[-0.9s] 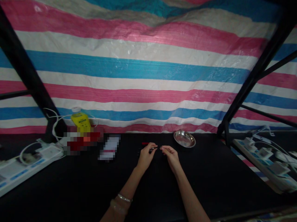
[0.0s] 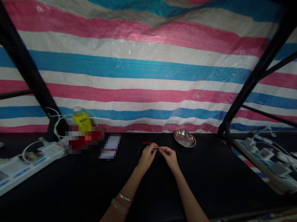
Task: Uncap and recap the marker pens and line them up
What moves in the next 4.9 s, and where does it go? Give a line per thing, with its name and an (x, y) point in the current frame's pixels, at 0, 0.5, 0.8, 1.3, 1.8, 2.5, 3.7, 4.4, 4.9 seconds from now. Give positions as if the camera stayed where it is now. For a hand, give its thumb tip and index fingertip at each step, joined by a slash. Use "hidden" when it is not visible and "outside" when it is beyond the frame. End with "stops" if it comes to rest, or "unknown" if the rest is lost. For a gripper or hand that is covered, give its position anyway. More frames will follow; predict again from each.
black marker pen: (156, 149) (159, 147) (155, 147) (147, 148) stops
black marker pen: hidden (147, 146) (147, 146) (147, 146) (147, 146) (151, 145) (149, 142) (152, 142) (150, 144)
left hand: (156, 149)/(158, 147) (158, 151)/(160, 140) (150, 148)/(152, 144) (144, 147)/(140, 144) (147, 148)/(145, 145) (148, 149)/(152, 144) (148, 147)/(151, 141) (152, 148)/(155, 141) (146, 149)/(149, 144)
right hand: (159, 150)/(158, 148) (160, 151)/(161, 142) (161, 151)/(162, 143) (160, 142)/(162, 138) (160, 143)/(162, 140) (163, 142)/(164, 141) (156, 145)/(158, 140) (157, 144)/(158, 144) (156, 144)/(155, 145)

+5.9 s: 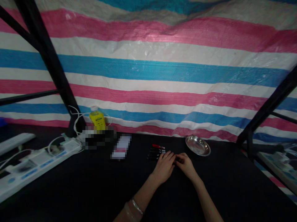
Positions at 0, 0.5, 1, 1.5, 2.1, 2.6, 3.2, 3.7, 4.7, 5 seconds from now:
left hand: (174, 165)/(178, 157) (175, 165)/(178, 163) (170, 164)/(178, 163) (165, 153)/(168, 150) (166, 153)/(168, 151) (165, 153)/(168, 152) (162, 149)/(161, 145) (160, 149)/(158, 144) (156, 148)/(159, 143) (157, 148)/(161, 144)
right hand: (175, 161)/(174, 156) (180, 156)/(177, 154) (175, 149)/(172, 148) (171, 146)/(171, 145) (171, 147)/(171, 145) (169, 147)/(169, 145) (173, 146)/(174, 142) (167, 148)/(167, 144) (168, 148)/(165, 144) (168, 149)/(164, 145)

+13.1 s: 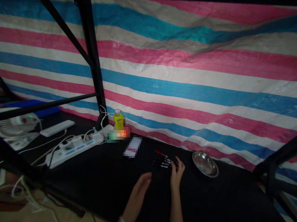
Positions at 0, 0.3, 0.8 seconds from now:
left hand: (146, 169)/(147, 165) (155, 150)/(154, 147) (160, 150)/(163, 151)
right hand: (172, 163)/(175, 158) (174, 156)/(174, 152) (167, 156)/(169, 152)

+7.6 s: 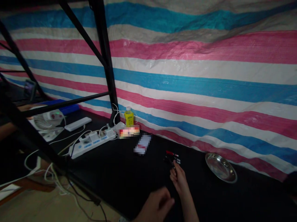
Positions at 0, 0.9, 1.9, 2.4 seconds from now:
right hand: (174, 162)/(174, 168) (170, 162)/(166, 167) (174, 160)/(171, 164) (189, 162)/(187, 168)

